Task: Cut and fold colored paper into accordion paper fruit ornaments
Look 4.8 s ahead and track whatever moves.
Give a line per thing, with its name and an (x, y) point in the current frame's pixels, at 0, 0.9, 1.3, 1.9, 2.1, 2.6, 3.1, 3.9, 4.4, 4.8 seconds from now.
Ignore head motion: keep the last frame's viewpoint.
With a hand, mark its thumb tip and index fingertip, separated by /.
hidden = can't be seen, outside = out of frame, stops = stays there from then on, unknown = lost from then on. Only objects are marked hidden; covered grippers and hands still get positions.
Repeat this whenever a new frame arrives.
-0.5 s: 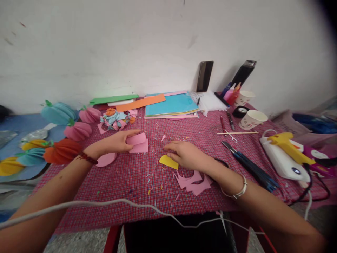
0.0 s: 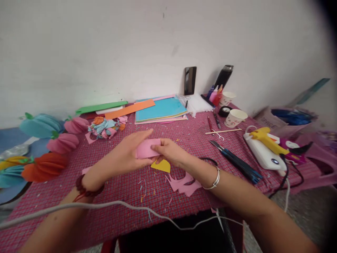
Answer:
folded pink paper piece: (148, 148) (167, 135) (170, 139) (170, 133) (169, 135) (170, 135) (170, 134) (171, 135) (169, 141) (169, 139)
yellow semicircle template: (161, 166) (161, 166) (164, 164) (172, 137) (171, 139) (173, 138) (172, 137) (173, 138) (172, 142) (171, 141)
left hand: (147, 152)/(151, 131) (165, 137)/(163, 139) (156, 165)/(155, 160) (165, 140)/(163, 144) (163, 141)/(164, 140) (167, 138)/(166, 140) (167, 137)/(168, 134) (169, 138)/(164, 141) (167, 142)/(165, 145) (165, 142)/(164, 145)
right hand: (151, 147)/(150, 149) (173, 135)/(172, 137) (175, 139)/(176, 141) (178, 134)/(177, 137) (177, 135)/(176, 138) (178, 140)/(172, 136) (176, 137)/(176, 140) (178, 140)/(180, 142) (178, 141)/(177, 145) (178, 141)/(176, 144)

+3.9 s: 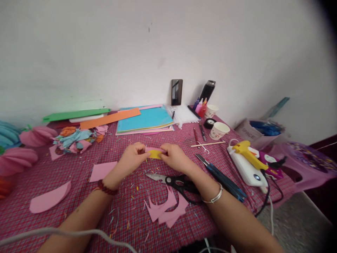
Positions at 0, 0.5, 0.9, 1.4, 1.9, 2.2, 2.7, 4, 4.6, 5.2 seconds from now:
folded pink paper piece: (153, 150) (152, 156) (152, 153) (154, 152) (157, 140) (156, 139) (157, 137) (158, 141) stops
yellow semicircle template: (154, 154) (154, 158) (153, 156) (155, 156) (154, 148) (154, 145) (153, 144) (157, 148) (157, 150) (156, 151)
left hand: (151, 153)/(146, 156) (149, 158)/(148, 161) (147, 157)/(146, 161) (148, 158)/(142, 162) (145, 145)/(143, 150) (158, 150)/(156, 152) (156, 150)/(152, 155) (152, 148)/(155, 151) stops
right hand: (161, 154)/(163, 158) (162, 156)/(161, 160) (162, 155)/(160, 159) (168, 157)/(161, 155) (158, 151)/(159, 153) (159, 150)/(160, 152) (158, 150)/(157, 148) (162, 145)/(164, 149) (162, 147)/(163, 151) (161, 146)/(163, 145)

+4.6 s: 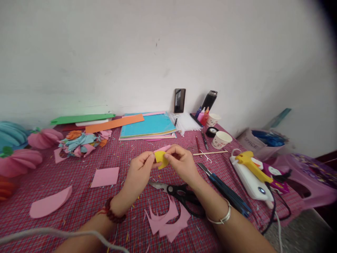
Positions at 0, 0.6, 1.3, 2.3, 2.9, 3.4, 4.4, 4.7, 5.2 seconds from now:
folded pink paper piece: (163, 149) (161, 150) (161, 156) (157, 145) (157, 149) (155, 145) (160, 153) (160, 152) (158, 147)
yellow semicircle template: (161, 158) (160, 159) (160, 161) (155, 151) (155, 155) (155, 152) (160, 162) (160, 161) (156, 154)
left hand: (156, 155)/(160, 159) (158, 155)/(158, 159) (157, 160)/(159, 160) (154, 156)/(154, 157) (154, 161)/(156, 160) (158, 157)/(157, 156) (163, 167)/(161, 170) (163, 166)/(162, 169) (158, 159)/(158, 160)
right hand: (165, 155)/(166, 159) (164, 153)/(166, 152) (162, 161)/(162, 164) (168, 151)/(162, 166) (160, 161)/(164, 167) (167, 154)/(169, 149) (163, 158)/(167, 163) (164, 158)/(167, 163) (172, 149)/(166, 159)

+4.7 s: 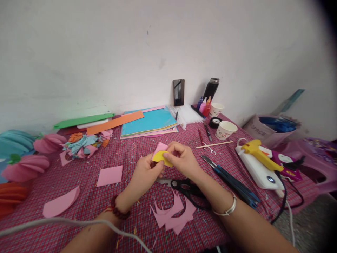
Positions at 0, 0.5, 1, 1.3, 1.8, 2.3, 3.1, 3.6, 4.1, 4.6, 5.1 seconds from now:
folded pink paper piece: (161, 148) (158, 144) (156, 143) (155, 144) (143, 142) (125, 177) (132, 188) (138, 189) (139, 188) (138, 192) (137, 191)
yellow semicircle template: (161, 157) (156, 151) (157, 150) (156, 150) (143, 150) (129, 192) (136, 205) (142, 206) (143, 205) (138, 209) (135, 211)
black-handled scissors: (181, 186) (181, 186) (181, 186) (181, 186) (181, 186) (185, 181) (185, 249) (184, 235) (185, 240) stops
left hand: (164, 162)/(163, 165) (158, 155)/(159, 156) (159, 154)/(158, 156) (157, 155)/(156, 156) (152, 155)/(146, 155) (139, 193)/(132, 190) (147, 207)/(139, 200) (155, 210)/(145, 205) (156, 208)/(146, 205) (158, 219)/(140, 212) (151, 217)/(137, 211)
right hand: (164, 154)/(168, 159) (172, 144)/(167, 155) (161, 156)/(165, 158) (163, 155)/(164, 158) (173, 168)/(171, 168) (196, 196)/(193, 187) outside/(171, 237) outside/(172, 223) outside/(174, 231) outside/(171, 229) outside/(176, 239)

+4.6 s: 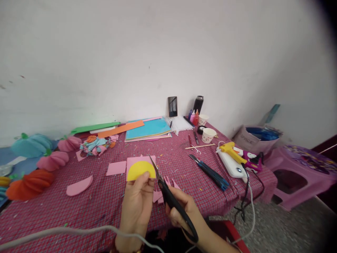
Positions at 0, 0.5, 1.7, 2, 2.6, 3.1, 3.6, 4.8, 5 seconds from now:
folded pink paper piece: (141, 161) (141, 159) (149, 167) (150, 167) (151, 167) (152, 170) (152, 171) (159, 187) (160, 188)
yellow semicircle template: (141, 170) (140, 169) (148, 177) (149, 177) (150, 178) (150, 182) (150, 184) (161, 204) (161, 204)
black-handled scissors: (167, 193) (168, 192) (170, 193) (172, 193) (176, 194) (178, 197) (181, 200) (187, 209) (188, 209)
left hand: (152, 174)/(142, 172) (148, 172)/(140, 171) (157, 179)/(153, 171) (158, 180)/(153, 172) (158, 183)/(154, 176) (157, 188)/(156, 182) (156, 192)/(156, 181) (162, 214)/(167, 205) (162, 214)/(167, 204)
right hand: (170, 213)/(160, 187) (171, 214)/(162, 189) (178, 213)/(163, 190) (180, 215)/(165, 191) (186, 218)/(169, 193) (189, 222)/(171, 198) (188, 226)/(174, 200) (192, 230)/(173, 203) (193, 234)/(174, 204)

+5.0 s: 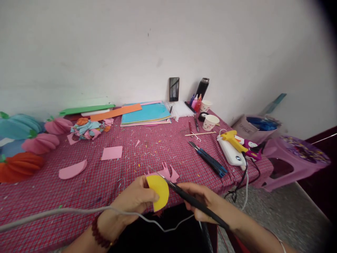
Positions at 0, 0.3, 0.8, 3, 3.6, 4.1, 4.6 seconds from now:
folded pink paper piece: (157, 175) (158, 174) (158, 173) (157, 181) (154, 177) (157, 184) (160, 180)
yellow semicircle template: (158, 191) (159, 190) (160, 189) (159, 198) (156, 189) (158, 189) (159, 188)
black-handled scissors: (186, 197) (185, 196) (184, 195) hidden (170, 159) (168, 161) (168, 161)
left hand: (159, 201)/(165, 192) (161, 200)/(166, 190) (162, 198)/(167, 187) (155, 210)/(163, 206) (153, 198)/(162, 191) (156, 195)/(160, 195) (157, 194)/(161, 194)

